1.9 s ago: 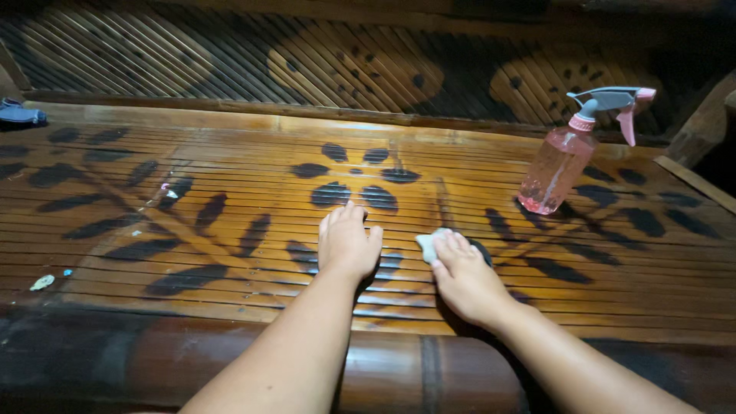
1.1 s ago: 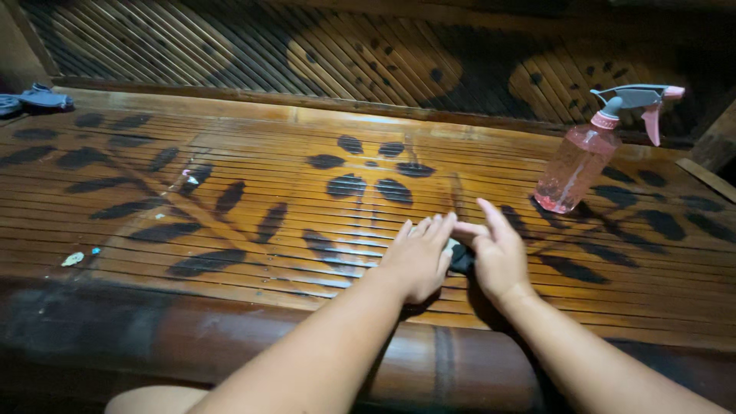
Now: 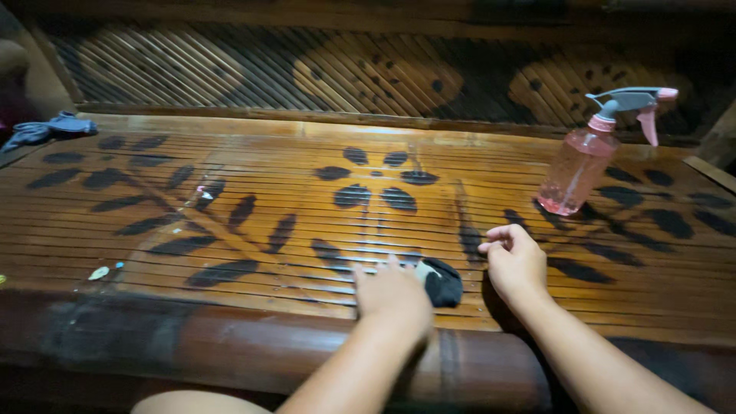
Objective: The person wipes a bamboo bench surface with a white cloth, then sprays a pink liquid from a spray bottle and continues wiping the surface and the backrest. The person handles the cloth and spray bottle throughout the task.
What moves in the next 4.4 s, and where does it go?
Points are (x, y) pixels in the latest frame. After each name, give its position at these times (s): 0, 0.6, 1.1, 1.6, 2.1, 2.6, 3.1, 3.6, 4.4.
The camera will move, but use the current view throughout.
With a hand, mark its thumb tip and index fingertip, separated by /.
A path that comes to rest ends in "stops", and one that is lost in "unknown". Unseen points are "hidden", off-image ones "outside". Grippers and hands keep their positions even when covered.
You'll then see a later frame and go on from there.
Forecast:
pale gray and black cloth: (435, 279) (429, 298) (366, 298) (469, 309) (365, 295) (396, 287) (425, 258) (569, 230) (406, 224)
left hand: (416, 305)/(402, 266) (410, 313)/(415, 296) (352, 308)/(341, 261) (469, 329)/(423, 244) (354, 314)/(314, 242) (401, 293)/(332, 234) (440, 262)/(392, 209) (433, 257)/(414, 225) (416, 239)/(396, 222)
right hand: (495, 245)/(491, 236) (489, 244)/(489, 238) (491, 249)/(491, 241) (492, 247)/(489, 242) (494, 248)/(490, 244) (489, 246)/(488, 242) (441, 278)/(430, 250) (569, 238)/(581, 220) (410, 239)/(410, 215)

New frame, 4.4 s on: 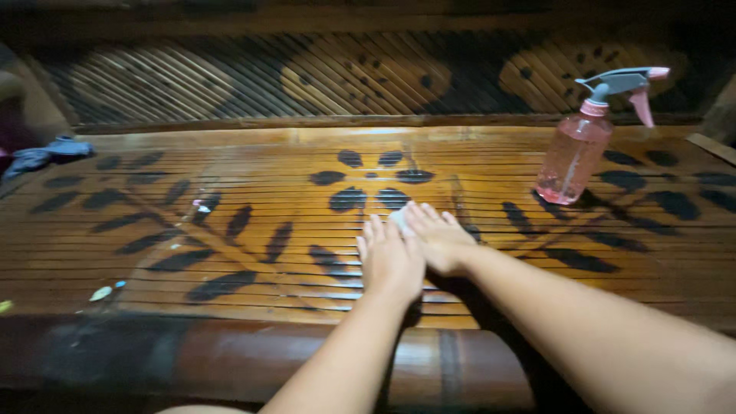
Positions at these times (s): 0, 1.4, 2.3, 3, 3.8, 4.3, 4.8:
pale gray and black cloth: (401, 220) (436, 261) (438, 263) (439, 271) (218, 249) (220, 245) (205, 262)
left hand: (410, 234)/(391, 218) (418, 254)/(417, 239) (429, 249)/(411, 235) (433, 260)/(414, 251) (195, 219)/(182, 221) (211, 270)/(215, 245) (233, 281)/(240, 256)
right hand: (406, 234)/(406, 210) (453, 257)/(459, 217) (451, 257)/(469, 230) (451, 269)/(467, 232) (501, 278)/(514, 248) (498, 269)/(519, 248) (496, 270)/(520, 249)

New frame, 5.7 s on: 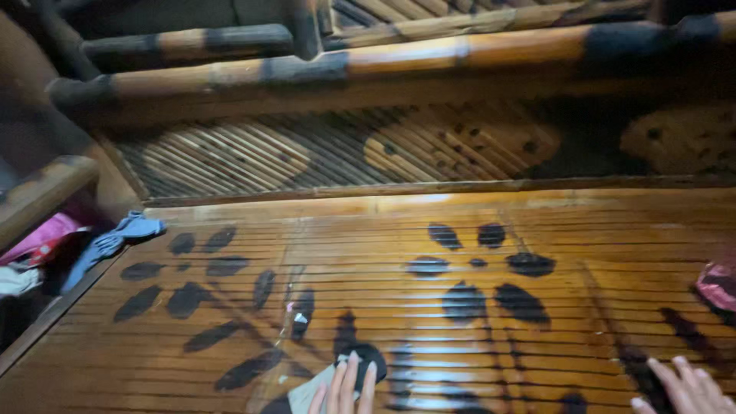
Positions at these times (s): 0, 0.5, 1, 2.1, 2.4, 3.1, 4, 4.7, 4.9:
pale gray and black cloth: (333, 380) (326, 374) (326, 381) (273, 388) (269, 394) outside outside outside outside
pink spray bottle: (721, 282) (721, 282) outside outside (441, 412) outside outside outside outside
left hand: (369, 372)/(368, 362) outside/(362, 355) outside/(363, 362) (248, 408)/(254, 382) (242, 408)/(241, 385) outside/(269, 406) outside outside outside
right hand: (623, 392)/(648, 348) outside (710, 245)/outside (405, 288)/(404, 262) (398, 286)/(399, 296) (351, 342)/(369, 360) (320, 374)/(331, 374) outside outside/(256, 375)

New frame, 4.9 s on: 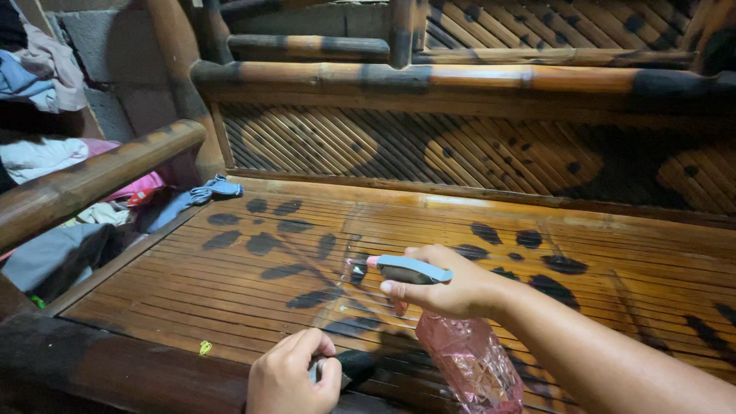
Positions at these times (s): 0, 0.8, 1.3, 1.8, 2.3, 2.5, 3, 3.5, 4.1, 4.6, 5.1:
pale gray and black cloth: (347, 368) (344, 358) (254, 304) (189, 282) (249, 287) (266, 292) (285, 309) (278, 310) (239, 312) (247, 305) (260, 303)
pink spray bottle: (462, 345) (470, 352) (473, 356) (508, 366) (549, 370) (554, 367) (556, 362) (559, 365) (567, 390) (547, 373) (541, 341)
left hand: (325, 355)/(324, 346) (322, 350)/(324, 341) (236, 307)/(230, 296) (172, 292)/(160, 285) (234, 295)/(227, 287) (253, 296)/(247, 287) (273, 317)/(264, 307) (268, 319)/(253, 307) (236, 323)/(206, 307) (248, 319)/(219, 302) (257, 320)/(234, 298)
right hand: (380, 291)/(369, 269) (387, 317)/(397, 310) (384, 326)/(399, 318) (416, 334)/(423, 330) (469, 333)/(460, 336) (474, 321)/(467, 322) (487, 300)/(477, 304) (487, 306)/(480, 308) (486, 373)/(470, 372) (474, 339)/(453, 344) (501, 274)/(477, 258)

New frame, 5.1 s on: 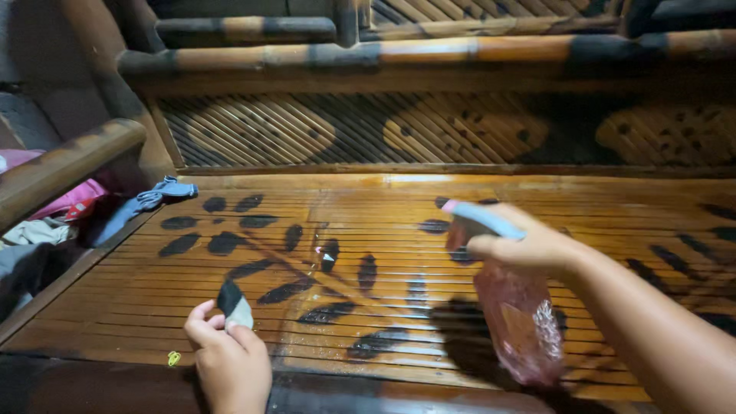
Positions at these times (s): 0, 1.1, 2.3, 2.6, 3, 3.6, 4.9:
pale gray and black cloth: (235, 306) (255, 310) (296, 311) (283, 307) (283, 319) (277, 319) (275, 318)
pink spray bottle: (514, 305) (491, 255) (475, 261) (482, 256) (497, 268) (511, 272) (362, 286)
left hand: (234, 323)/(206, 304) (250, 334)/(234, 314) (286, 322)/(276, 302) (279, 327)/(272, 303) (279, 340)/(266, 320) (269, 337)/(252, 318) (265, 336)/(252, 314)
right hand: (472, 246)/(449, 234) (479, 195)/(481, 183) (436, 206)/(439, 189) (447, 200)/(451, 192) (474, 209)/(476, 203) (493, 213)/(490, 197) (309, 238)/(305, 228)

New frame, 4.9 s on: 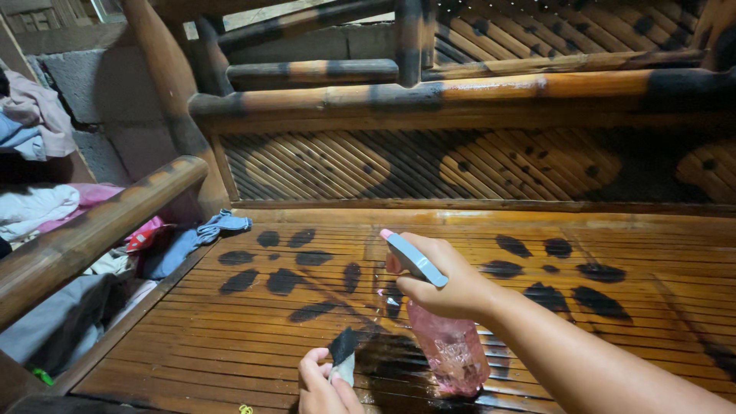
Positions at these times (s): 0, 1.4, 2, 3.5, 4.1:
pale gray and black cloth: (343, 356) (376, 330) (460, 304) (528, 272) (541, 239)
pink spray bottle: (443, 328) (607, 334) (655, 298) (701, 298) hidden
left hand: (334, 377)/(319, 352) (365, 347)/(353, 322) (447, 312)/(443, 289) (376, 272)/(362, 257) (378, 269)/(362, 259)
right hand: (400, 279)/(394, 267) (603, 253)/(603, 257) (668, 232)/(668, 223) (528, 268)/(538, 256) (503, 228)/(520, 229)

